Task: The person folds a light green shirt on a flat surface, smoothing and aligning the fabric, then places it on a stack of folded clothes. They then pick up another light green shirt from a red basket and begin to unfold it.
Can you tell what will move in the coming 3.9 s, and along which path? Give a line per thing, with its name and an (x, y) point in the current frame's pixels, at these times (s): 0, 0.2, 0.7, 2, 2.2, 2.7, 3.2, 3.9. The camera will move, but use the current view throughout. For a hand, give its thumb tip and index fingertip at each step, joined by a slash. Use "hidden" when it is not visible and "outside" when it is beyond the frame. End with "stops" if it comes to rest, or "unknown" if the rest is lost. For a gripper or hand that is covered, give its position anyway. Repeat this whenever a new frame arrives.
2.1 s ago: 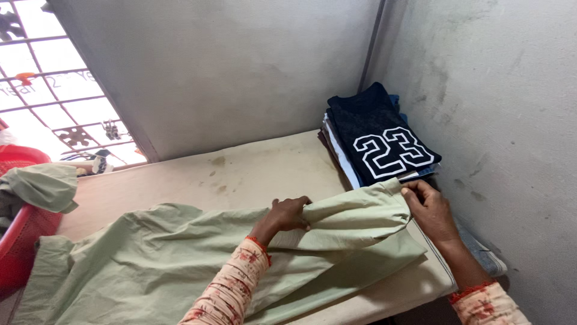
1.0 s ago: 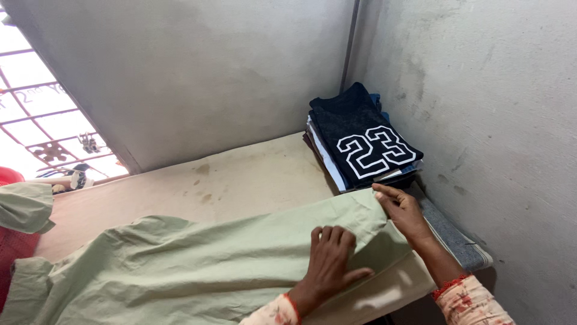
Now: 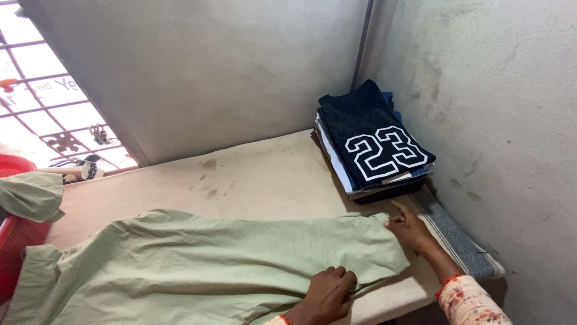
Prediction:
light green trousers: (194, 266) (196, 264) (198, 266) (195, 276) (195, 275) (201, 284) (194, 288) (174, 296)
left hand: (345, 297)/(350, 286) (349, 299)/(352, 290) (330, 287)/(330, 273) outside outside/(265, 323) (270, 311)/(265, 294) (207, 322)/(208, 306) outside
right hand: (387, 222)/(395, 204) (389, 222)/(391, 204) (388, 215)/(390, 211) (391, 234)/(391, 219) (398, 234)/(395, 224) (330, 265)/(333, 236) (312, 266)/(310, 241) outside/(208, 300)

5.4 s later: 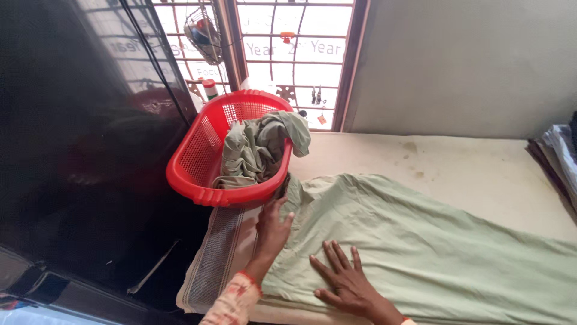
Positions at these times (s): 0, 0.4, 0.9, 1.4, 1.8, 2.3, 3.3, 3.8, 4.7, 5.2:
light green trousers: (397, 253) (392, 245) (400, 236) (404, 246) (403, 253) (406, 254) (422, 246) (427, 245) (410, 256) (408, 244)
left hand: (292, 215)/(285, 199) (295, 197)/(287, 179) (306, 226)/(298, 199) (309, 262)/(293, 237) (308, 266)/(292, 239) (417, 291)/(409, 253) outside/(552, 284) outside/(554, 284) (465, 279)/(442, 246) (332, 207)/(317, 194)
right hand: (316, 293)/(312, 256) (318, 250)/(314, 226) (313, 240)/(307, 216) (310, 253)/(312, 226) (404, 260)/(427, 242) (432, 267)/(451, 250) outside outside (478, 250)/(481, 225) (392, 192)/(395, 179)

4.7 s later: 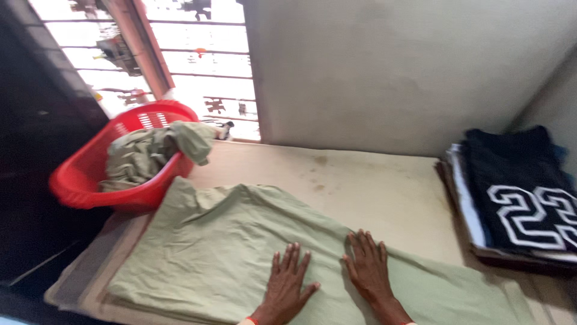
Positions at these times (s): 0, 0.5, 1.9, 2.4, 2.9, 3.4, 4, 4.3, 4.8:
light green trousers: (275, 262) (277, 250) (270, 245) (252, 242) (261, 267) (264, 275) (242, 250) (245, 249) (248, 270)
left hand: (317, 285)/(305, 252) (204, 213)/(191, 199) (195, 183)/(181, 178) (140, 217)/(147, 204) (122, 237)/(135, 243) (139, 226)/(149, 227) (119, 190)/(123, 181) (127, 193)/(126, 176) (113, 245)/(115, 231)
right hand: (344, 256)/(351, 231) (273, 198)/(282, 186) (275, 178)/(281, 180) (276, 184)/(279, 190) (287, 254)/(290, 254) (285, 259)/(293, 247) (277, 189)/(283, 178) (275, 178)/(281, 174) (296, 251)/(298, 248)

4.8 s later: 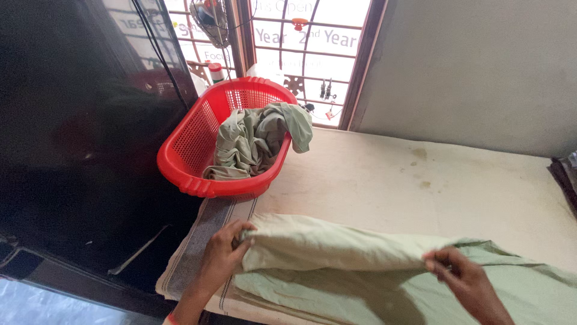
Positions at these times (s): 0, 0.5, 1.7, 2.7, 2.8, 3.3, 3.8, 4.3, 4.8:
light green trousers: (401, 284) (408, 291) (366, 268) (354, 250) (353, 252) (356, 245) (371, 236) (414, 239) (421, 239)
left hand: (254, 242)/(253, 228) (243, 302)/(240, 264) (276, 224)/(267, 193) (254, 272)/(246, 261) (255, 270)/(248, 259) (262, 256)/(247, 243) (261, 262)/(244, 248) (276, 199)/(293, 193) (341, 144)/(343, 132)
right hand: (433, 264)/(429, 260) (403, 316)/(408, 310) (291, 182)/(289, 179) (311, 186)/(307, 171) (314, 192)/(316, 181) (301, 195)/(306, 192) (302, 181)/(297, 177) (327, 249)/(336, 216) (370, 153)/(375, 141)

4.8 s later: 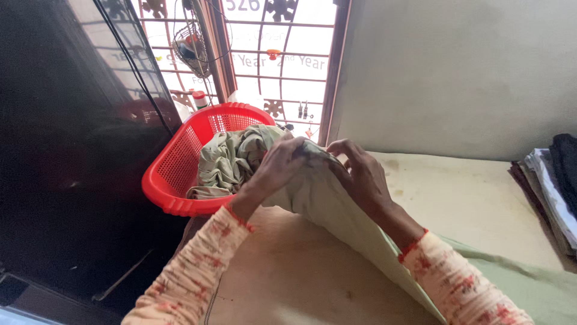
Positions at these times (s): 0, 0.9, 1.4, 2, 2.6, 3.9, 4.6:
light green trousers: (379, 239) (390, 176) (414, 173) (476, 105) (443, 139) (392, 239) (398, 228)
left hand: (305, 155)/(307, 144) (331, 56)/(326, 59) (329, 47)/(326, 48) (310, 69)/(311, 69) (298, 79)/(298, 79) (263, 258)/(267, 250) (304, 214)/(293, 193)
right hand: (328, 162)/(333, 151) (425, 159)/(435, 147) (519, 199)/(523, 193) outside (573, 77)/(573, 61) (449, 292)/(451, 285) (346, 219)/(362, 198)

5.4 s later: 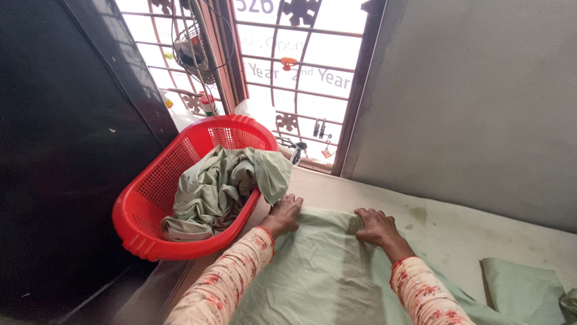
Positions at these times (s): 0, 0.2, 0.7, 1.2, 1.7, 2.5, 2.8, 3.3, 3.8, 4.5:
light green trousers: (379, 284) (381, 290) outside outside outside outside outside outside outside (349, 317)
left hand: (291, 221)/(297, 205) (291, 218)/(294, 210) (249, 297)/(262, 289) (237, 307)/(226, 287) (267, 270)/(271, 267) (257, 266)/(257, 245) (255, 271)/(238, 248) (246, 266)/(238, 248) (198, 289)/(178, 272) (487, 299)/(478, 289)
right hand: (363, 238)/(358, 212) (363, 232)/(360, 221) outside/(358, 308) outside outside outside outside outside/(304, 298) outside/(295, 308) outside

